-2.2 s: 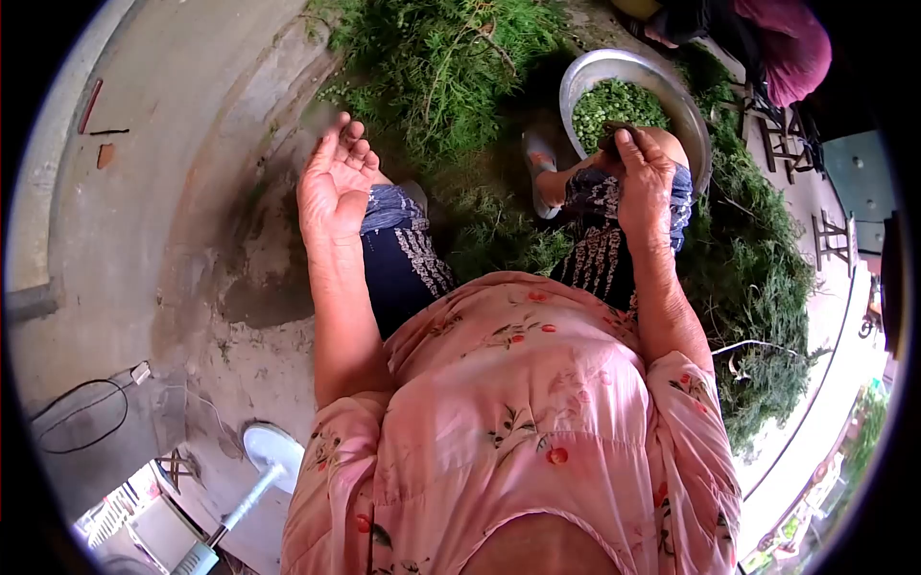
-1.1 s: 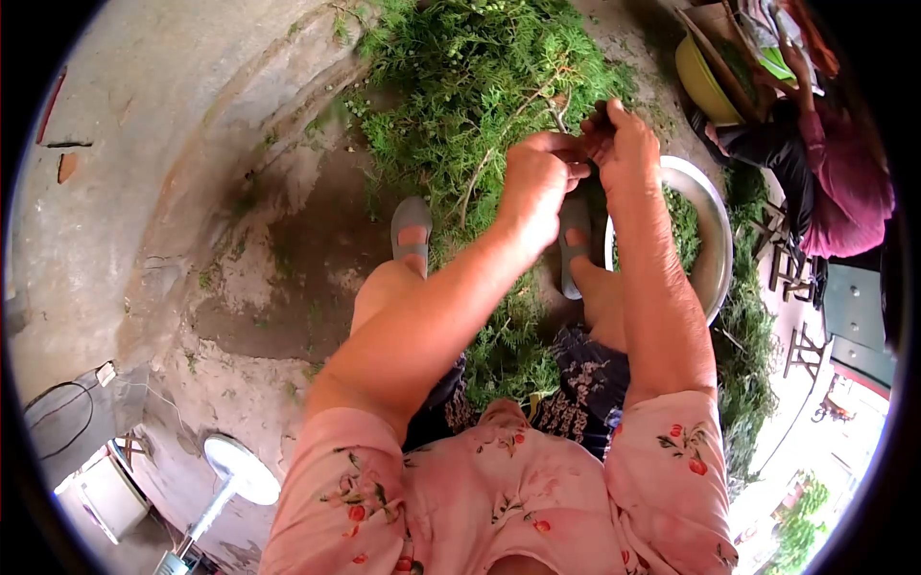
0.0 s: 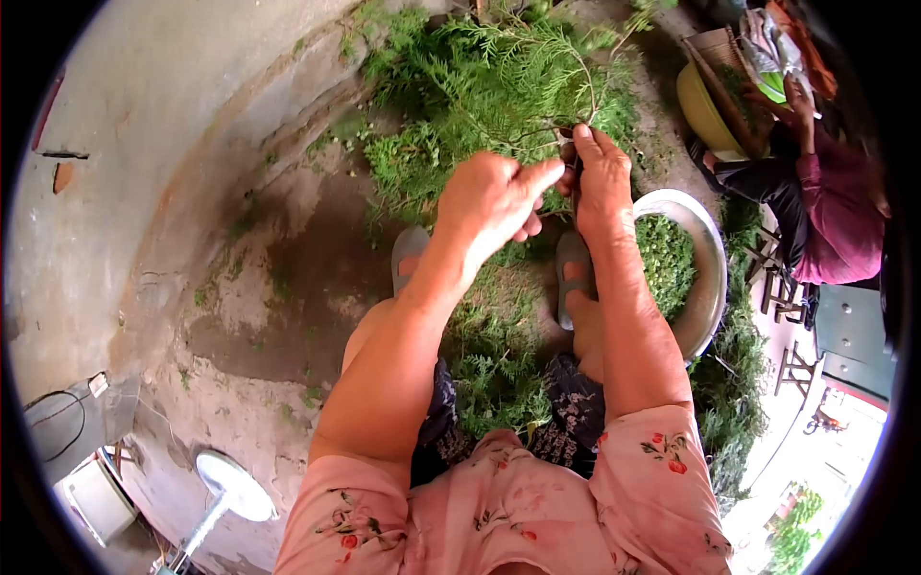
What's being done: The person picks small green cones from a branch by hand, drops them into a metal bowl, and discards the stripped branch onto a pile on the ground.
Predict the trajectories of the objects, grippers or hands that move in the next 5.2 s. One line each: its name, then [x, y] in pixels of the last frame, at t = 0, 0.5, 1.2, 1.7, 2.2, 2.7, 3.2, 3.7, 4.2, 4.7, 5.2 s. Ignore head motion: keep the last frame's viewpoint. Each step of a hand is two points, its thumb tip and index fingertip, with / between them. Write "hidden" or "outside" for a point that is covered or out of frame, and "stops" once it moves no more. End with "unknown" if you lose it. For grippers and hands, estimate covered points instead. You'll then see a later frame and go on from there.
cypress branch with small green cones: [547, 93] [549, 66] [508, 92] [522, 109] [487, 124] [515, 110] [552, 125] [544, 151] [517, 150] [492, 137] [477, 119]
left hand: [559, 167]/[538, 203] [497, 99]/[518, 117] [452, 86]/[462, 84] [454, 80]/[487, 87] [483, 99]/[486, 99] [539, 125]/[514, 104] [560, 137]/[529, 119] [555, 128]/[545, 119] [540, 130]/[541, 137] [499, 105]/[509, 114] [483, 81]/[492, 120]
right hand: [583, 127]/[572, 139] [576, 128]/[565, 145] [529, 170]/[522, 182] [544, 157]/[534, 184] [495, 213]/[491, 214] [587, 152]/[584, 134] [612, 136]/[599, 134] [572, 149]/[560, 141] [535, 176]/[535, 180] [529, 213]/[532, 233] [590, 156]/[572, 153]

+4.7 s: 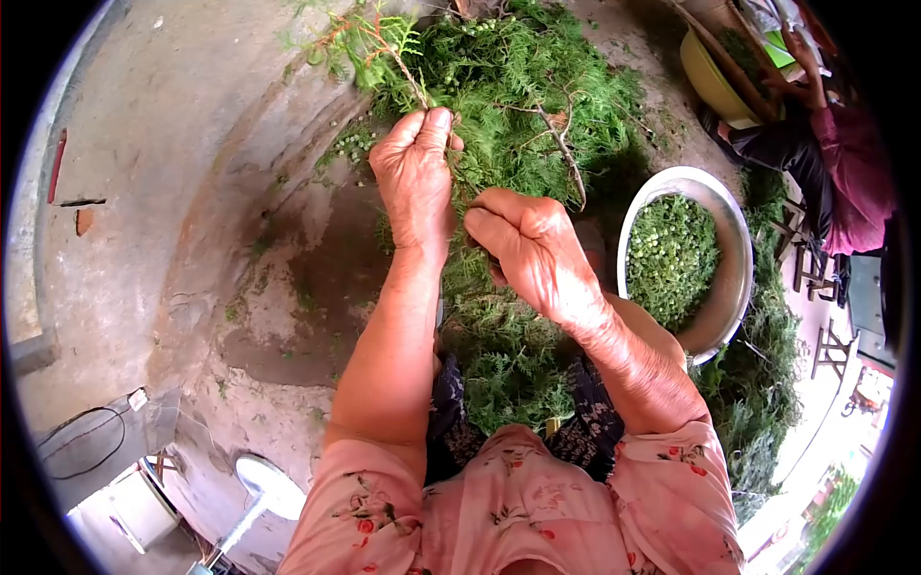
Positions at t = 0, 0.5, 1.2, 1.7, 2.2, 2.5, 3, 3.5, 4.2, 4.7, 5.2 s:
cypress branch with small green cones: [439, 144] [426, 128] [502, 149] [490, 149] [446, 139] [441, 146] [399, 185] [394, 205] [494, 152] [502, 154] [545, 174]
left hand: [441, 110]/[455, 117] [410, 93]/[431, 129] [504, 116]/[500, 164] [501, 127]/[480, 162] [444, 99]/[447, 140] [439, 102]/[447, 141] [354, 102]/[375, 116] [327, 103]/[349, 126] [491, 111]/[502, 149] [519, 127]/[515, 128] [563, 161]/[558, 147]
right hand: [475, 218]/[483, 237] [546, 146]/[529, 145] [532, 126]/[512, 138] [508, 157]/[500, 173] [509, 175]/[498, 188] [490, 196]/[491, 207] [606, 186]/[594, 189] [755, 221]/[744, 213] [589, 146]/[594, 124] [557, 163]/[553, 157] [585, 146]/[577, 129]

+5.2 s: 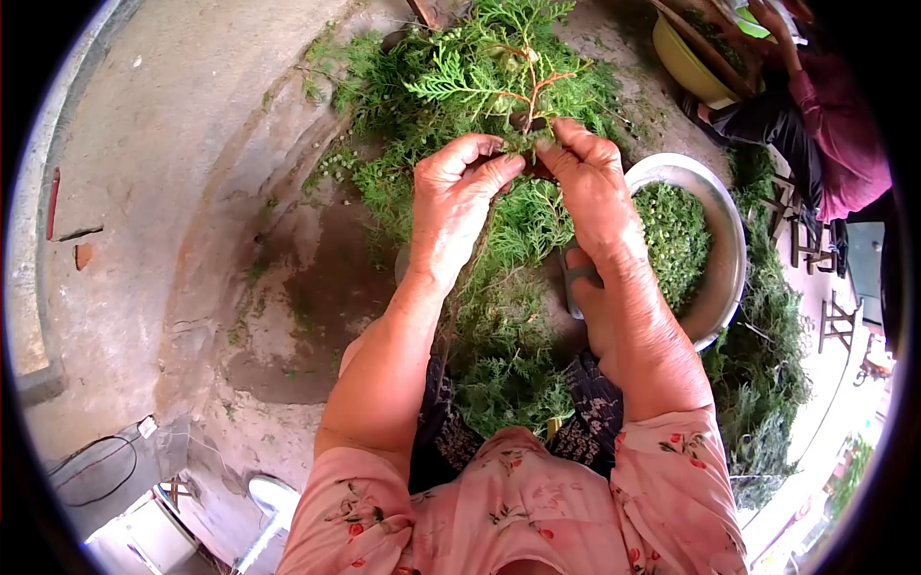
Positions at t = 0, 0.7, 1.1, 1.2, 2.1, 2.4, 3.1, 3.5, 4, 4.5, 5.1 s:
cypress branch with small green cones: [501, 175] [491, 166] [507, 165] [507, 165] [512, 176] [510, 176] [503, 183] [499, 187] [505, 195] [506, 196] [518, 202]
left hand: [516, 160]/[510, 147] [501, 151]/[493, 140] [502, 160]/[501, 141] [503, 165]/[504, 146] [523, 161]/[520, 162] [515, 154]/[518, 152] [505, 150]/[509, 149] [498, 146]/[509, 155] [509, 157]/[523, 178] [512, 165]/[521, 178] [529, 173]/[533, 179]
right hand: [538, 143]/[530, 128] [566, 121]/[554, 115] [508, 148]/[515, 163] [508, 156]/[513, 168] [532, 134]/[526, 138] [537, 138]/[530, 147] [529, 145]/[532, 147] [551, 137]/[534, 136] [542, 138]/[537, 139] [530, 152]/[523, 156] [546, 161]/[539, 166]

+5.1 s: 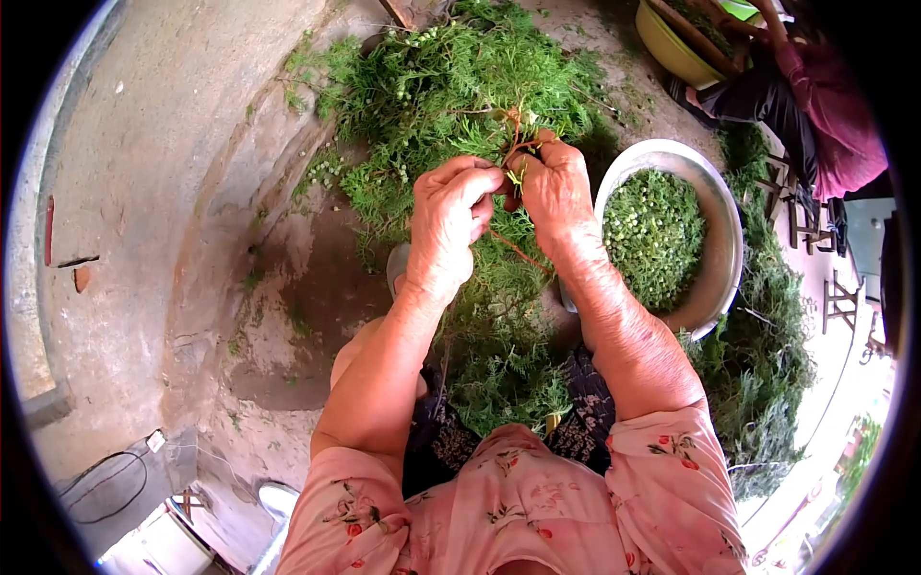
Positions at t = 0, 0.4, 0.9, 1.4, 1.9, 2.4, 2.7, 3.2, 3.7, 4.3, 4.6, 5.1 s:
cypress branch with small green cones: [489, 201] [491, 204] [453, 207] [470, 202] [507, 212] [505, 221] [434, 231] [389, 231] [375, 239] [371, 243] [368, 242] [433, 185]
left hand: [494, 172]/[499, 178] [491, 172]/[497, 180] [449, 145]/[462, 143] [480, 148]/[492, 139] [513, 180]/[529, 186] [523, 193]/[534, 200] [426, 163]/[446, 171] [337, 144]/[355, 144] [297, 151]/[307, 149] [265, 166]/[269, 160] [264, 163]/[268, 164] [366, 147]/[368, 143]
right hand: [519, 157]/[512, 162] [533, 150]/[532, 144] [681, 166]/[687, 152] [703, 152]/[701, 144] [589, 95]/[534, 109] [564, 114]/[563, 113] [694, 119]/[689, 131] [702, 179]/[705, 176] [621, 169]/[620, 165] [584, 197]/[579, 181] [481, 240]/[488, 238] [528, 134]/[519, 148]

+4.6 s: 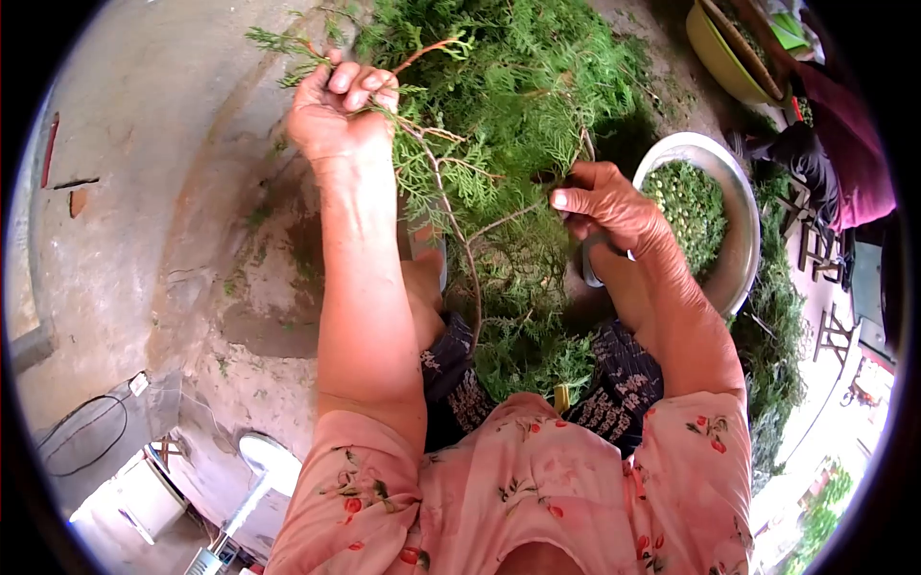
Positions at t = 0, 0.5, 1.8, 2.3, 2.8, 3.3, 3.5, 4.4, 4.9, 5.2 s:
cypress branch with small green cones: [432, 165] [515, 118] [442, 44] [465, 31] [433, 20] [496, 25] [483, 29] [541, 38] [526, 46] [528, 67]
left hand: [326, 61]/[331, 62] [454, 62]/[445, 64] [428, 41]/[447, 49] [443, 39]/[468, 61] [454, 48]/[467, 79] [492, 58]/[504, 81] [477, 59]/[494, 79] [504, 75]/[488, 78] [501, 81]/[484, 83] [515, 83]/[495, 100]
right hand: [555, 184]/[553, 187] [623, 89]/[608, 101] [734, 119]/[730, 112] [654, 101]/[640, 98] [670, 90]/[657, 82] [676, 88]/[664, 83] [690, 92]/[679, 86] [635, 102]/[635, 84] [571, 144]/[570, 141] [553, 145]/[551, 145]

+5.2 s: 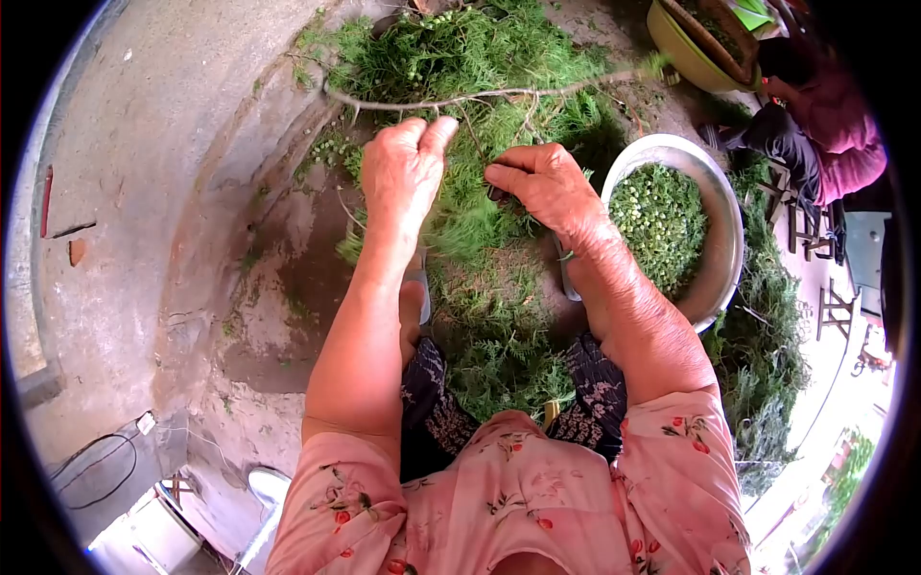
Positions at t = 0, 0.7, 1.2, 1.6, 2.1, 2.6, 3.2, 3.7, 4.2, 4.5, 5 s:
cypress branch with small green cones: [460, 103] [432, 126] [392, 197] [305, 283] [382, 364] [475, 334] [384, 232] [390, 240] [381, 277] [390, 281] [419, 284]
left hand: [448, 122]/[434, 140] [382, 119]/[401, 127] [342, 176]/[359, 181] [270, 224]/[277, 228] [303, 246]/[321, 249] [358, 243]/[378, 253] [323, 261]/[337, 268] [323, 271]/[343, 275] [340, 286]/[352, 294] [346, 287]/[359, 301] [391, 289]/[405, 280]
right hand: [492, 176]/[494, 175] [438, 244]/[436, 232] [449, 358]/[448, 358] [472, 485]/[472, 489] [561, 540]/[551, 543] [585, 522]/[576, 532] [610, 524]/[600, 528] [758, 313]/[743, 296] [754, 299]/[750, 291] [762, 290]/[758, 285] [633, 304]/[629, 274]

